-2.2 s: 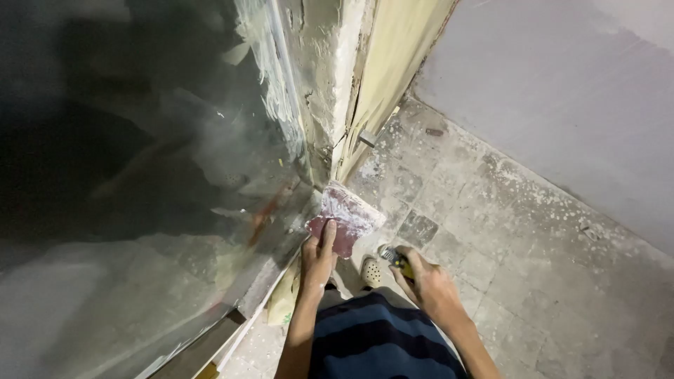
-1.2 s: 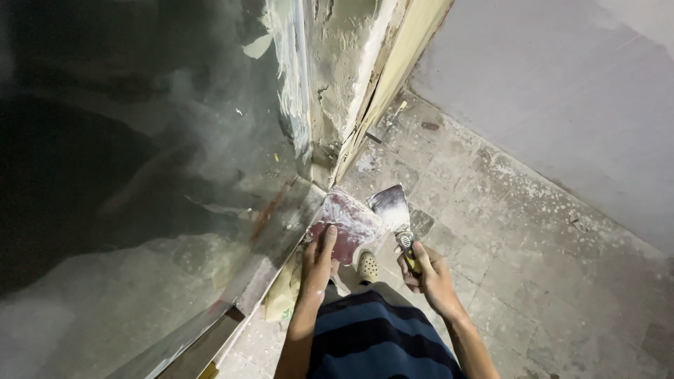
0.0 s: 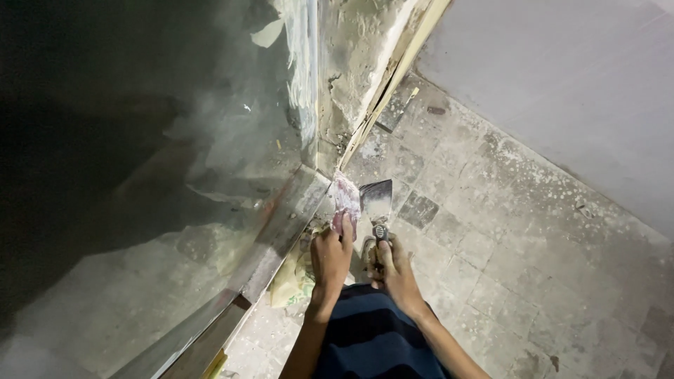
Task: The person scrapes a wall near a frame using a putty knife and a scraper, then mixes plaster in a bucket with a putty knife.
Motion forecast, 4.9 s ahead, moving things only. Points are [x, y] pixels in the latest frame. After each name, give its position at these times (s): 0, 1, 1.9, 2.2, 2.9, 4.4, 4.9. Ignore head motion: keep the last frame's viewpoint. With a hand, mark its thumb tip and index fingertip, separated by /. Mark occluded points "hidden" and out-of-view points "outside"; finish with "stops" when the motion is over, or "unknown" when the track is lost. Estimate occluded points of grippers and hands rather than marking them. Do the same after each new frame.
red plastic scraper: [345, 205] [319, 215] stops
metal putty knife with black and yellow handle: [379, 221] [355, 198] [356, 188] [355, 189] [353, 186] [359, 180] [360, 180]
left hand: [347, 218]/[347, 224] [318, 226]/[316, 238] [314, 227]/[312, 229] [313, 226]/[311, 229] [316, 227]/[314, 233] [317, 229]/[316, 232] [316, 230]/[315, 242]
right hand: [384, 244]/[375, 239] [368, 205]/[365, 211] [367, 193]/[361, 191] [366, 197]/[367, 200] [368, 192]/[367, 191] [376, 187]/[372, 189] [377, 187]/[371, 188]

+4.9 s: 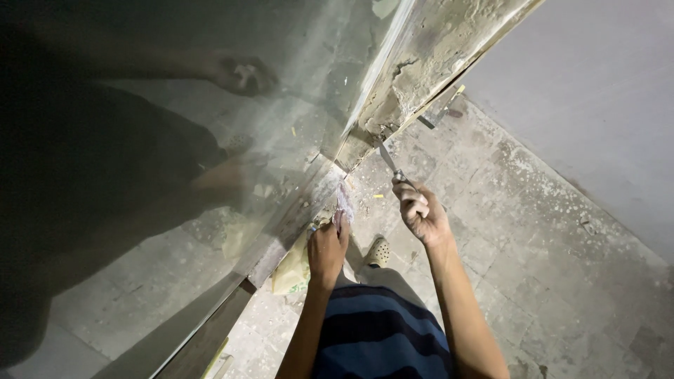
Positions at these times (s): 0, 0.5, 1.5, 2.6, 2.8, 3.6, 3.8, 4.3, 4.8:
red plastic scraper: [343, 206] [349, 207] outside outside outside outside outside outside outside
metal putty knife with black and yellow handle: [396, 173] [415, 190] outside outside outside outside outside outside outside
left hand: [344, 219]/[339, 231] [349, 219]/[346, 224] [572, 376]/outside outside outside outside outside outside outside
right hand: [412, 181]/[406, 181] [432, 203]/[421, 207] outside outside outside outside outside outside outside

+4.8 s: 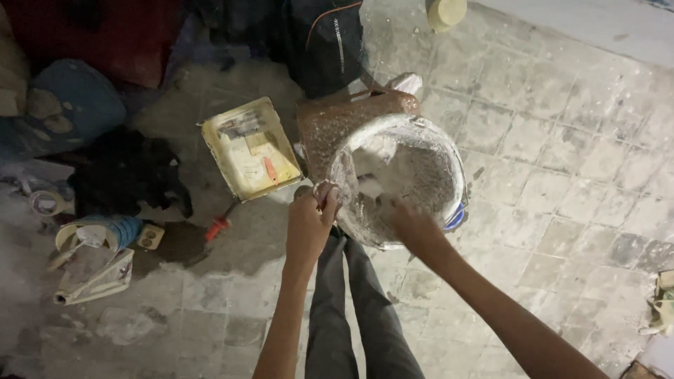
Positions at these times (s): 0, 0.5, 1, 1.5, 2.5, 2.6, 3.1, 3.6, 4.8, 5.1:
red plastic scraper: [337, 184] [337, 183] [336, 183] [336, 183] [334, 181] [333, 182] [331, 186] [329, 191] stops
metal putty knife with black and yellow handle: [375, 193] [393, 217] [392, 206] [398, 226] [389, 206] [384, 207] [396, 227] [388, 204] [389, 209] [397, 212]
left hand: [335, 191]/[333, 191] [335, 190]/[329, 196] [333, 191]/[334, 194] [332, 192]/[331, 192] [328, 194]/[328, 191] [329, 195]/[329, 195] [327, 198]/[327, 196] [325, 203]/[325, 202] stops
right hand: [400, 218]/[387, 203] [406, 234]/[398, 211] [403, 225]/[408, 220] [417, 245]/[411, 228] [401, 226]/[404, 207] [394, 225]/[397, 208] [411, 245]/[405, 221] [399, 222]/[402, 206] [408, 221]/[411, 199] [424, 224]/[421, 207]

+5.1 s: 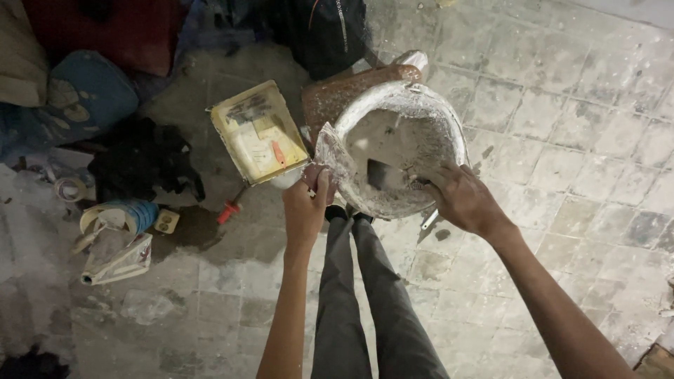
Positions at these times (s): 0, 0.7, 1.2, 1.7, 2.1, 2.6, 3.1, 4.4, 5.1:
red plastic scraper: [330, 160] [330, 160] [332, 163] [333, 165] [330, 167] [331, 167] [322, 178] [477, 327] outside
metal putty knife with black and yellow handle: [400, 179] [398, 177] [393, 181] [400, 190] [393, 181] [401, 200] [393, 184] [586, 369] outside
left hand: [325, 172]/[325, 171] [327, 171]/[327, 170] [330, 175]/[331, 176] [331, 176]/[330, 180] [329, 177]/[330, 178] [328, 179]/[329, 184] [314, 191]/[316, 191] [460, 355]/[448, 330] outside
right hand: [427, 189]/[424, 173] [429, 186]/[424, 174] [419, 190]/[406, 176] [415, 202]/[416, 190] [405, 195]/[409, 182] [414, 215]/[415, 204] [406, 198]/[408, 182] outside outside

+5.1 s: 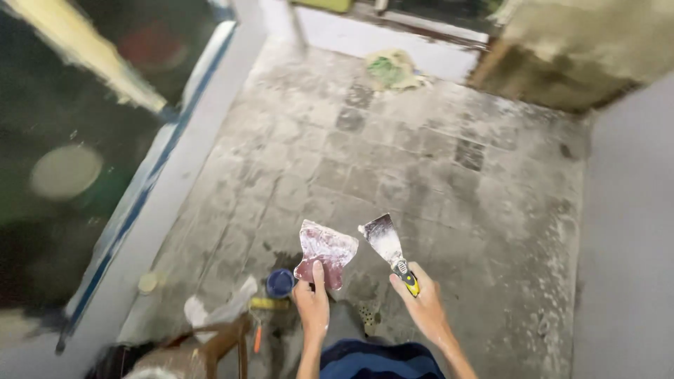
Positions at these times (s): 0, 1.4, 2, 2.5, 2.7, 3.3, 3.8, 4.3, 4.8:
red plastic scraper: [325, 254] outside outside outside outside outside outside stops
metal putty knife with black and yellow handle: [394, 257] outside outside outside outside outside outside stops
left hand: [317, 265]/[322, 265] outside outside outside outside outside stops
right hand: [393, 277]/[400, 280] outside outside outside outside outside outside stops

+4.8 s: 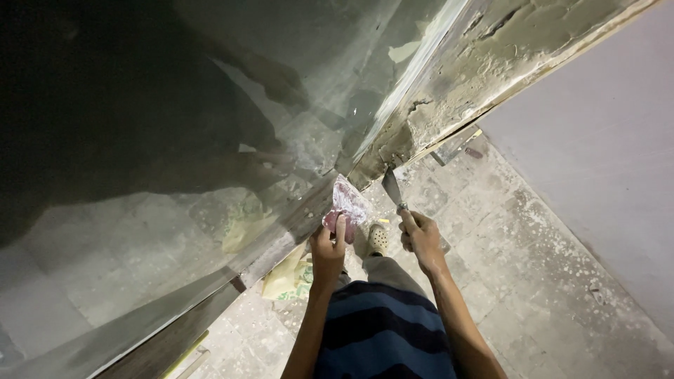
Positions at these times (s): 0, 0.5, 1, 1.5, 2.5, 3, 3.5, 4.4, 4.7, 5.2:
red plastic scraper: [347, 208] [351, 211] [348, 211] [347, 213] [554, 331] outside outside outside outside outside
metal putty knife with black and yellow handle: [398, 201] [402, 197] [402, 198] [419, 208] outside outside outside outside outside outside
left hand: [343, 219]/[344, 216] [346, 220]/[346, 214] [344, 221]/[344, 216] [343, 224]/[345, 220] [551, 325]/[531, 331] outside outside outside outside outside
right hand: [404, 211]/[398, 222] [408, 208]/[400, 215] [409, 206]/[401, 214] [418, 222]/[431, 209] outside outside outside outside outside outside

